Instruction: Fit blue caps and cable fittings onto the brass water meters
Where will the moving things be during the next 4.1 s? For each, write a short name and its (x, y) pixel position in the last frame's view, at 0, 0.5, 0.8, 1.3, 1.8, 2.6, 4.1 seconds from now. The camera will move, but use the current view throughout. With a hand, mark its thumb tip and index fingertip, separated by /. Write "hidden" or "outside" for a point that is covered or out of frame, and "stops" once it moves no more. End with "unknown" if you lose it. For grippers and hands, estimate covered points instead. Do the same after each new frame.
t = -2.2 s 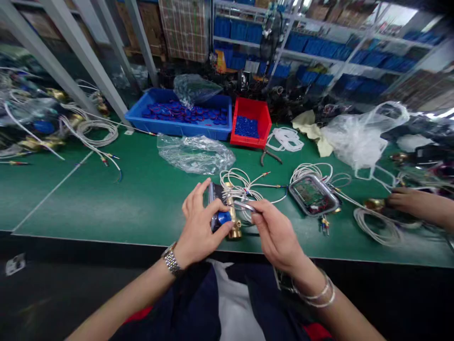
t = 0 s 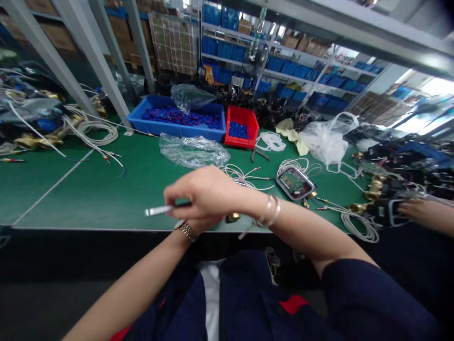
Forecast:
L-shaped steel hex key: (163, 209) (252, 200) (236, 245) (235, 179) (240, 189) (255, 201) (327, 160)
right hand: (172, 206)/(175, 204) (268, 199)/(265, 196) (228, 280)/(232, 277) (232, 155)/(229, 154) (247, 177)/(251, 185) (265, 211)/(266, 223) (317, 176)/(313, 187)

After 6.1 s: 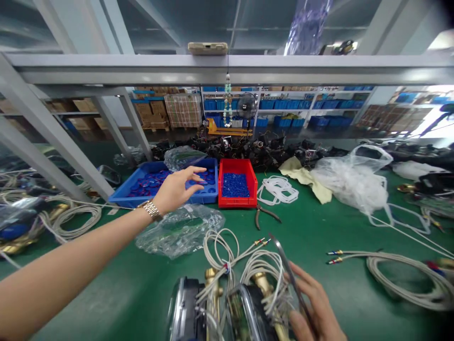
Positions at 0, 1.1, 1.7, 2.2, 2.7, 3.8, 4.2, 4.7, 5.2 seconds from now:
L-shaped steel hex key: (291, 275) (311, 316) (303, 318) (364, 334) outside outside outside hidden (278, 284)
brass water meter with blue cap and cables: (255, 313) outside outside outside outside outside outside (269, 329) (252, 321)
left hand: (204, 188)/(205, 171) outside outside outside outside outside outside outside outside
right hand: (294, 305)/(292, 281) outside outside outside outside outside unknown

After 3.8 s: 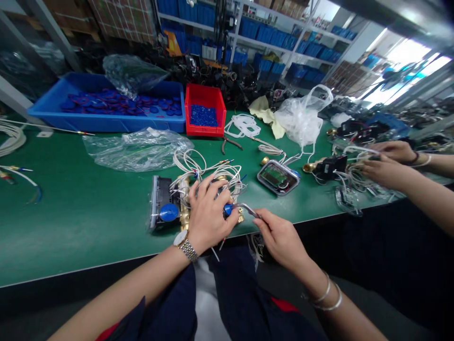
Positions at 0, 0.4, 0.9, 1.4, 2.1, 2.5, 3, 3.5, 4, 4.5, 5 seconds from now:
L-shaped steel hex key: (250, 211) (256, 233) outside (231, 180) (224, 181) (220, 181) (217, 187) (221, 209) (245, 196) (244, 190) (243, 189)
brass water meter with blue cap and cables: (225, 205) (222, 206) (222, 200) (211, 198) (193, 198) (192, 191) stops
left hand: (236, 208)/(231, 206) (233, 210)/(229, 210) (230, 211)/(229, 209) (220, 202)/(216, 200) (201, 193)/(198, 190) (199, 189)/(195, 191) (195, 209)/(194, 186) (199, 206)/(197, 184) (200, 207)/(197, 184) (211, 120)/(209, 115) (213, 116)/(210, 111)
right hand: (256, 221)/(251, 215) (277, 291)/(260, 269) outside/(186, 307) (222, 158)/(226, 155) (64, 167)/(101, 171) (224, 169)/(227, 167) (226, 193)/(230, 199) (229, 228)/(221, 228) (248, 208)/(240, 211) (254, 202)/(250, 197) (255, 200)/(251, 196)

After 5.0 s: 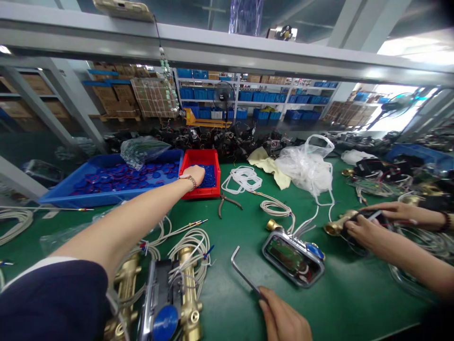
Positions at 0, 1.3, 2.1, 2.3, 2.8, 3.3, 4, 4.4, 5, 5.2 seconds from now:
L-shaped steel hex key: (246, 278) outside outside (82, 340) outside outside outside (87, 337) outside (178, 317)
brass water meter with blue cap and cables: (121, 296) (106, 309) (103, 309) (100, 308) (97, 311) (92, 314) (89, 321) (88, 325) (83, 327) (65, 337)
left hand: (209, 178)/(207, 172) outside outside/(77, 309) outside/(78, 307) outside/(71, 306) outside/(65, 306) outside/(58, 312) outside/(58, 311) outside/(59, 310) (67, 320)/(75, 276)
right hand: (264, 305)/(258, 292) outside outside outside outside outside outside outside outside outside/(177, 313)

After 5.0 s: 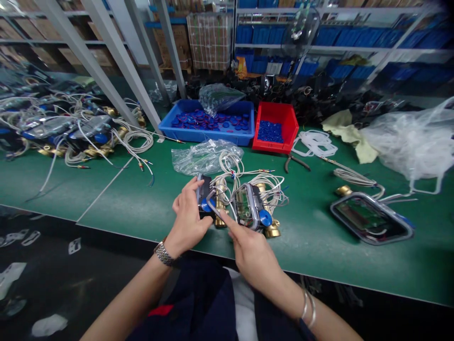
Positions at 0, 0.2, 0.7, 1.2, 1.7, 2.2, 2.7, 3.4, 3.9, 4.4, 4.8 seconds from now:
L-shaped steel hex key: (216, 209) (293, 206) (329, 222) (327, 223) (330, 224) (329, 224) (328, 226) (298, 216) (291, 215) (309, 213) (428, 191)
left hand: (206, 217)/(203, 185) (216, 188)/(215, 168) (289, 138)/(286, 133) (291, 132)/(288, 127) (314, 144)/(310, 142) (272, 214)/(270, 212) (271, 213)/(272, 214) (266, 216)/(269, 201) (266, 224)/(266, 197) (264, 223)/(267, 197) (261, 224)/(267, 201)
right hand: (236, 238)/(224, 212) (294, 231)/(293, 203) (335, 243)/(336, 228) (333, 242)/(335, 225) (338, 242)/(338, 229) (337, 242)/(338, 229) (335, 244)/(331, 230) (305, 244)/(301, 219) (303, 244)/(293, 218) (325, 229)/(325, 205) (421, 195)/(406, 194)

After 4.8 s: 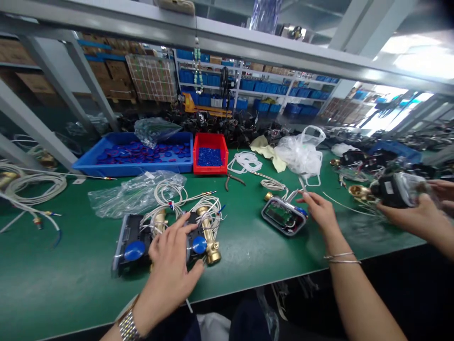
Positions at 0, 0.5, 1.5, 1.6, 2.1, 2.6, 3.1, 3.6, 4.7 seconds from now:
L-shaped steel hex key: (304, 189) (272, 213) (227, 184) (225, 184) hidden hidden hidden hidden (154, 202)
brass water meter with blue cap and cables: (138, 242) (138, 242) (138, 241) (139, 241) (129, 248) (92, 269) (90, 273) (103, 269) (87, 272)
brass water meter with blue cap and cables: (197, 238) (197, 237) (191, 247) stops
brass water meter with blue cap and cables: (284, 215) (251, 221) (234, 228) stops
thin seal wire with small tag: hidden hidden hidden hidden hidden (120, 167) (92, 235) (104, 235) (103, 232)
left hand: (194, 254)/(197, 228) (199, 253)/(200, 227) (143, 238)/(120, 217) (142, 239)/(119, 216) (122, 258)/(123, 219) (87, 281)/(107, 237) (96, 275)/(85, 248) (110, 277)/(90, 249) (77, 275)/(84, 275)
right hand: (299, 192)/(298, 192) (277, 213)/(267, 216) (235, 185)/(233, 185) (233, 185)/(231, 185) (153, 171)/(152, 171) (120, 158)/(120, 163) (90, 230)/(96, 231) (103, 230)/(105, 232) (91, 227)/(96, 224)

